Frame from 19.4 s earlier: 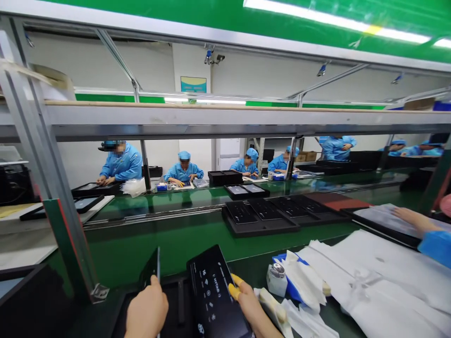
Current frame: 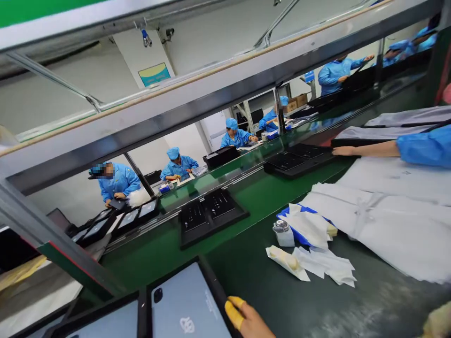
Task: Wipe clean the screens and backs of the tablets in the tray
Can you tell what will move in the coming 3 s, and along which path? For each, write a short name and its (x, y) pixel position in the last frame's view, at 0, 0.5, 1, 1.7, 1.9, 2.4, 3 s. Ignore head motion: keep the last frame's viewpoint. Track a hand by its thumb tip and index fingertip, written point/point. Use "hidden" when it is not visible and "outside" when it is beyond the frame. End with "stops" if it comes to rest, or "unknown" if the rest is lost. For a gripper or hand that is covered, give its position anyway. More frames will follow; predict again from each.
black foam tray: (144, 317) (206, 323) (181, 312) stops
light blue tablet: (106, 326) outside outside outside (184, 337) (183, 324) (181, 309)
light blue tablet: (187, 310) (248, 314) (247, 319) (234, 298) (252, 284) (252, 267) (226, 280)
right hand: (229, 300)/(227, 297) (279, 295)/(273, 286) (226, 315)/(216, 299) (234, 292)/(216, 270) (247, 269)/(237, 248) (253, 254)/(251, 260) (211, 253)/(211, 237)

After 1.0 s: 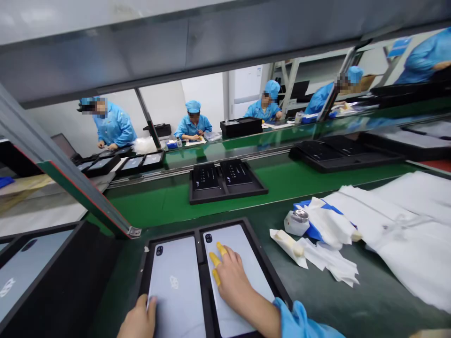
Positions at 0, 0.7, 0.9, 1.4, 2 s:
light blue tablet: (174, 286) (174, 278) (179, 273) (180, 265) (181, 255)
light blue tablet: (238, 277) (235, 262) (258, 258) (262, 243) (230, 246)
left hand: (151, 291)/(150, 300) (156, 272)/(145, 289) (156, 272)/(145, 287) unknown
right hand: (220, 269)/(211, 254) (236, 257)/(221, 234) (256, 244)/(250, 222) (267, 233)/(262, 237) (220, 218)/(223, 204)

